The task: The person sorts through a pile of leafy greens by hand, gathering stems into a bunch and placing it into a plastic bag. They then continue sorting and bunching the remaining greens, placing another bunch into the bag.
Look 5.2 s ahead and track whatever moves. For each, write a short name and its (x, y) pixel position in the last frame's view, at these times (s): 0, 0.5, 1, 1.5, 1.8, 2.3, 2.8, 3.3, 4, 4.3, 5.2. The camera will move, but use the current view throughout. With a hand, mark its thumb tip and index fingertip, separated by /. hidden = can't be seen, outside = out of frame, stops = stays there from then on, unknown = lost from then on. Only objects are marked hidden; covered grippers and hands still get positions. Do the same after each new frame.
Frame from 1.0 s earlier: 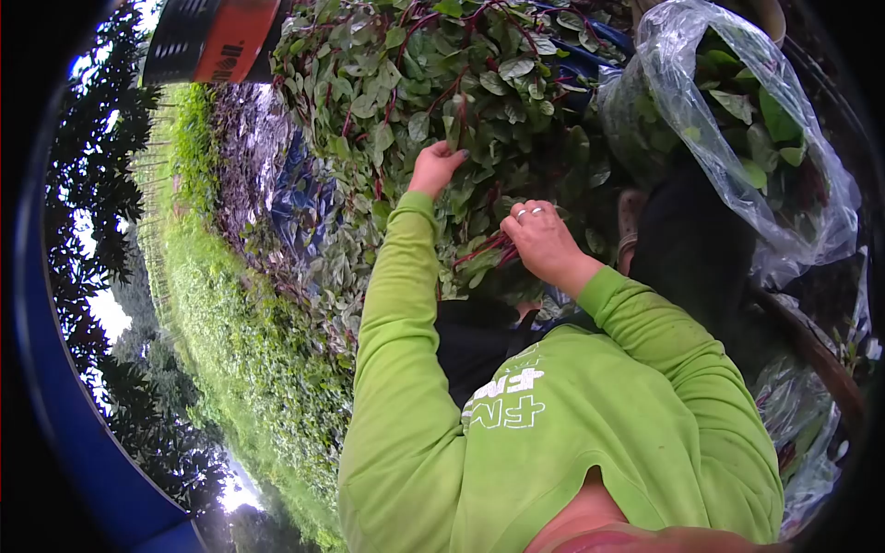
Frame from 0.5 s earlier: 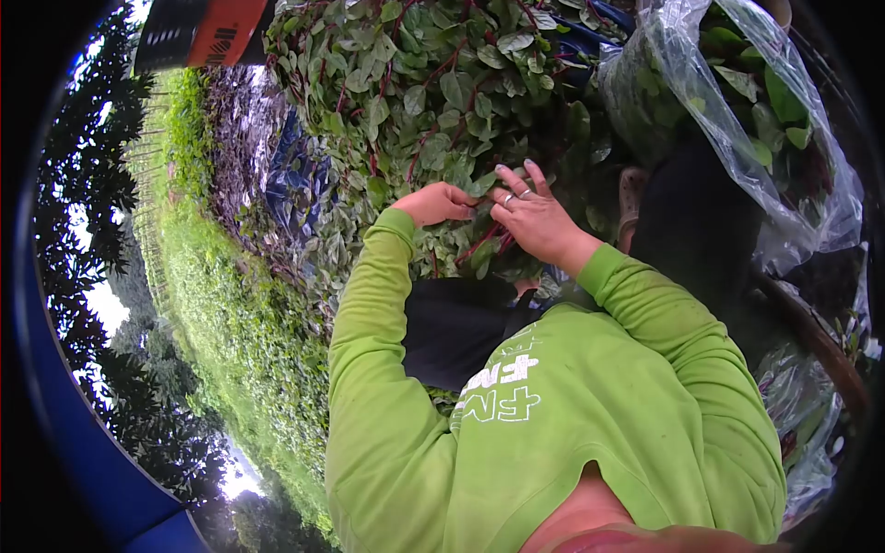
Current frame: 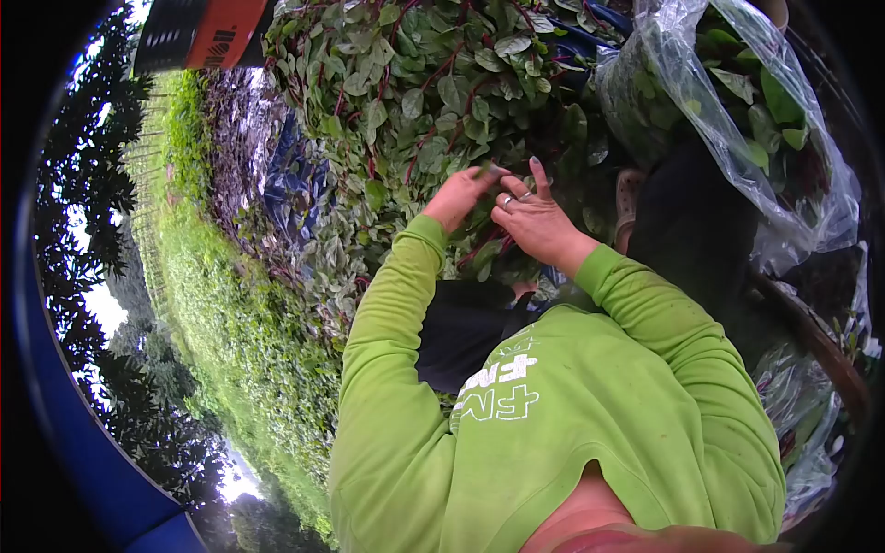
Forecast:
leafy sprig with red stem: hidden hidden hidden hidden hidden (496, 117) (470, 185) (483, 185) (486, 204) (477, 219) hidden
left hand: (497, 168)/(502, 174) (406, 171)/(402, 168) (488, 198)/(499, 184) (419, 184)/(421, 164) (477, 85)/(481, 72) (454, 130)/(463, 117) (436, 190)/(448, 180) (446, 194)/(461, 186) (460, 228)/(475, 221) (443, 231)/(455, 229) (499, 244)/(498, 222)
right hand: (507, 222)/(503, 219) (500, 230)/(497, 228) (503, 228)/(498, 228) (503, 229)/(499, 226) (503, 229)/(502, 219) (505, 223)/(504, 216) (512, 205)/(504, 200) (520, 200)/(516, 191) (511, 228)/(509, 221) (508, 235)/(505, 230) (516, 220)/(504, 204)

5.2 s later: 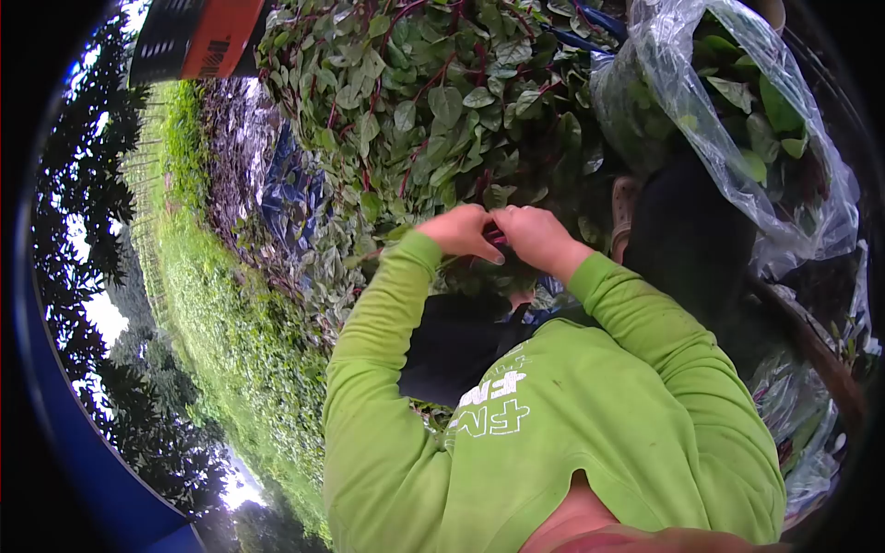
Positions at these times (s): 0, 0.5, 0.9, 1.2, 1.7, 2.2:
leafy sprig with red stem: hidden hidden hidden (491, 101) (453, 133) (466, 224)
left hand: (493, 258)/(492, 236) (446, 112)/(449, 104) (462, 141)/(471, 132) (486, 119)/(469, 101) (421, 175)/(428, 159) (431, 221)/(439, 218)

